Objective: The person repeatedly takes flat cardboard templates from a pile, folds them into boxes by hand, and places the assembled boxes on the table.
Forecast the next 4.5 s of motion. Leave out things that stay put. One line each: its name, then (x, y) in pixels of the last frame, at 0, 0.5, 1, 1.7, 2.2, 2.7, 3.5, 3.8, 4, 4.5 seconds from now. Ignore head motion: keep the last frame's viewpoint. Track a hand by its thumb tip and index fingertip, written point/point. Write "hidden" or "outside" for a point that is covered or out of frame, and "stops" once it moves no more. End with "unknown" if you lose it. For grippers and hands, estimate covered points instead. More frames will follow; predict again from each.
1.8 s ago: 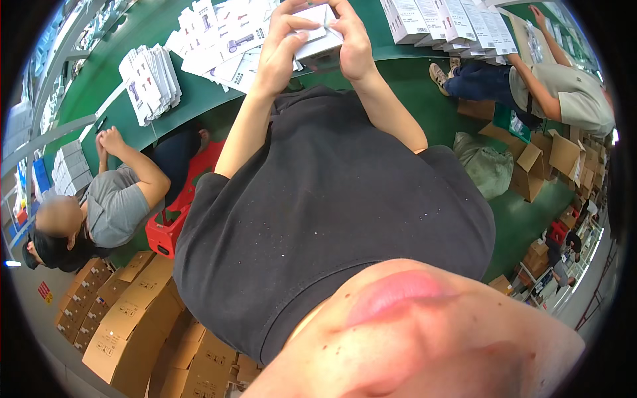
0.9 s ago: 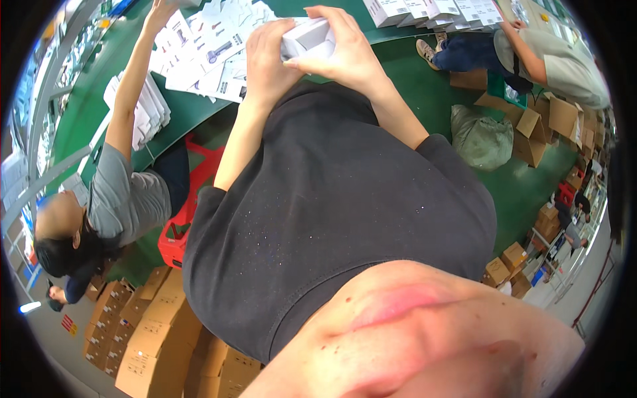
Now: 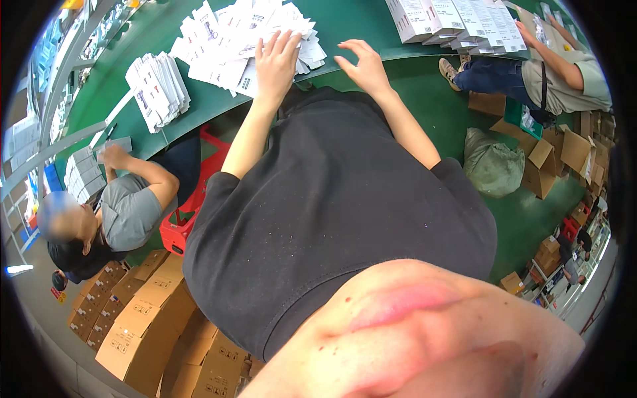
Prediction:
white cardboard box: (274, 35) (317, 36) (324, 40) (296, 41) (298, 38) (316, 44) (303, 42) (302, 47) (306, 41) (394, 5)
left hand: (305, 54)/(297, 30) (300, 61)/(290, 34) (303, 66)/(302, 52) (277, 41)/(266, 20) (273, 53)/(251, 1) (271, 49)/(273, 8) (301, 62)/(284, 7) (321, 66)/(282, 15) (321, 66)/(286, 19) (298, 18)/outside
right hand: (337, 61)/(339, 49) (313, 67)/(321, 8) (307, 78)/(321, 12) (299, 72)/(313, 10) (315, 36)/(302, 5) (328, 34)/(304, 10) (321, 34)/(305, 12) (315, 38)/(300, 17) (317, 29)/(303, 9) (390, 21)/(406, 0)

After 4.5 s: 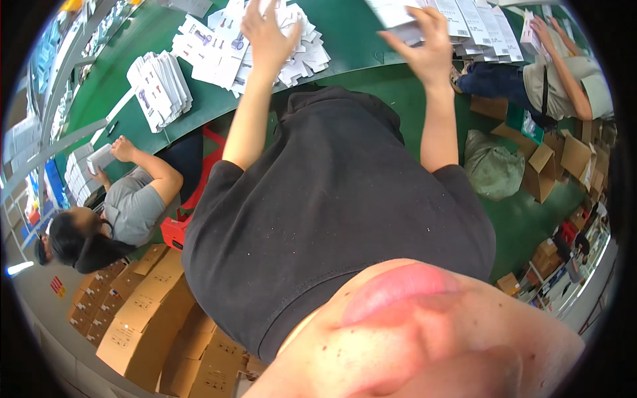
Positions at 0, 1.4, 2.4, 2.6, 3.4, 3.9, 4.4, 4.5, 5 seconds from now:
white cardboard box: (396, 14) (425, 12) stops
white cardboard box: hidden (312, 39) (319, 59) (300, 45) (316, 28) (317, 46) (329, 64) (324, 62) (375, 12)
left hand: (299, 22)/outside (290, 60)/(302, 37) (271, 82)/(279, 64) (267, 57)/(267, 42) (306, 25)/outside (309, 43)/(309, 14) (329, 71)/(331, 35) (325, 77)/(322, 44) (232, 46)/(212, 53)
right hand: (392, 29)/(408, 7) (301, 72)/outside (282, 90)/(281, 35) (293, 76)/(292, 19) (320, 28)/(314, 1) (322, 38)/(316, 16) (334, 54)/(329, 29) (320, 65)/(323, 35) (368, 48)/(374, 36)

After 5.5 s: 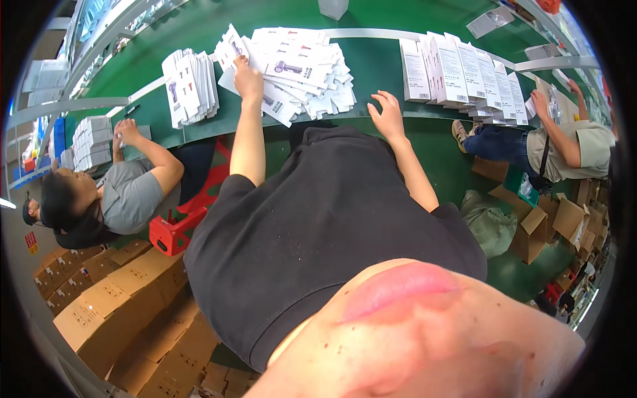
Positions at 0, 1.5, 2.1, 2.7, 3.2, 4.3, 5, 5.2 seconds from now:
white cardboard box: (237, 55) (366, 87) (335, 101) (340, 101) (343, 94) (397, 82) (400, 80) (400, 72)
white cardboard box: hidden (267, 126) (267, 126) (267, 126) (267, 126) (267, 126) (275, 118) (285, 129)
left hand: (253, 71)/(245, 60) (333, 120)/(330, 87) (307, 123)/(307, 82) (336, 117)/(335, 78) (334, 90)/(339, 68) (309, 107)/(293, 83) (270, 122)/(268, 101) (264, 127)/(262, 100)
right hand: (369, 106)/(372, 96) (348, 92)/(368, 52) (330, 128)/(336, 80) (340, 105)/(342, 68) (354, 88)/(348, 62) (391, 92)/(402, 73) (380, 99)/(403, 77) (328, 122)/(342, 78)

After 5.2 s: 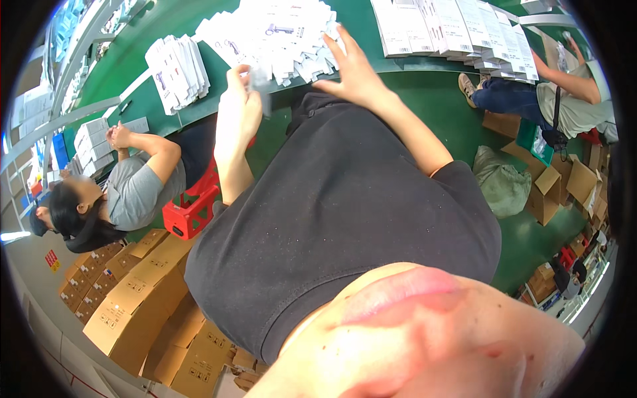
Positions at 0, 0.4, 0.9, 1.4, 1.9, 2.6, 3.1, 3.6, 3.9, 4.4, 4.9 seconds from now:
white cardboard box: (255, 92) (286, 47) (203, 108) (318, 72) (416, 119) (363, 29) (360, 6) (334, 14) stops
white cardboard box: hidden hidden hidden hidden hidden hidden (295, 24) (282, 15) (254, 15) (273, 25) outside
left hand: (251, 95)/(244, 69) (289, 75)/(288, 39) (295, 51)/(281, 10) (305, 42)/(298, 14) (339, 72)/(346, 45) (332, 74)/(320, 34) (330, 43)/(308, 17) (317, 35)/(307, 14) (284, 36)/(269, 7) (264, 49)/(261, 21) (306, 20)/outside
right hand: (321, 81)/(328, 34) (290, 89)/(299, 16) (309, 77)/outside (330, 44)/(321, 10) (354, 65)/(345, 36) (341, 65)/(345, 39) (366, 53)/(371, 33) (366, 56)/(375, 35) (313, 47)/(321, 4) (297, 59)/(282, 6) (305, 3)/outside

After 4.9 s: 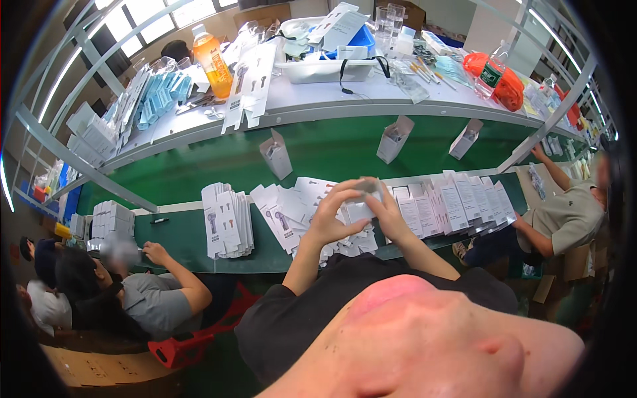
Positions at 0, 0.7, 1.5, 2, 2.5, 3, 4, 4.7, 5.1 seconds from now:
white cardboard box: (360, 204) (365, 225) (423, 216) (428, 215) (428, 215) (428, 215) (428, 215) hidden hidden
white cardboard box: hidden hidden (325, 225) (330, 220) (348, 237) (344, 237) (361, 238) (414, 218) (410, 212)
left hand: (363, 220)/(358, 191) (364, 228)/(368, 220) (344, 244)/(335, 221) (335, 244)/(338, 226) (333, 256)/(331, 227) (333, 257)/(320, 212) (356, 242)/(357, 238) (333, 248)/(329, 221) (332, 253)/(333, 231)
right hand: (366, 208)/(363, 184) (374, 224)/(368, 200) (418, 235)/(424, 224) (373, 258)/(375, 249) (343, 262)/(345, 219) (348, 253)/(353, 213) (369, 246)/(362, 218) (406, 241)/(413, 230) (374, 258)/(377, 249)

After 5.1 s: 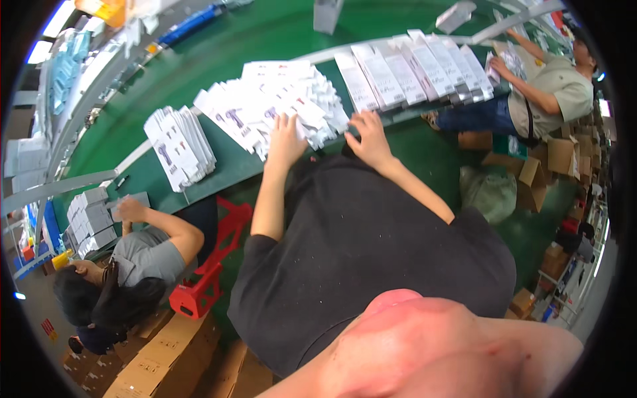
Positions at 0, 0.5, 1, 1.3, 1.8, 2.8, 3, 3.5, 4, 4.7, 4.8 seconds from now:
white cardboard box: (282, 111) (310, 128) (328, 105) (332, 109) (343, 116) (359, 89) stops
white cardboard box: hidden hidden hidden hidden hidden (284, 104) (282, 109) (284, 159) (318, 124) (322, 124) (326, 124)
left hand: (301, 140)/(296, 115) (297, 156)/(301, 128) (327, 130)/(298, 85) (335, 112)/(318, 80) (345, 127)/(337, 95) (307, 127)/(306, 106) (292, 135)/(292, 114) (274, 167)/(260, 140) (333, 156)/(294, 111) (293, 122)/(306, 99) (301, 125)/(315, 103)
right hand: (349, 136)/(350, 126) (318, 149)/(308, 98) (337, 126)/(339, 72) (342, 101)/(332, 77) (335, 125)/(335, 95) (340, 147)/(339, 137) (333, 159)/(329, 141) (297, 175)/(275, 135) (316, 126)/(314, 89) (330, 123)/(324, 101) (333, 121)/(326, 98)

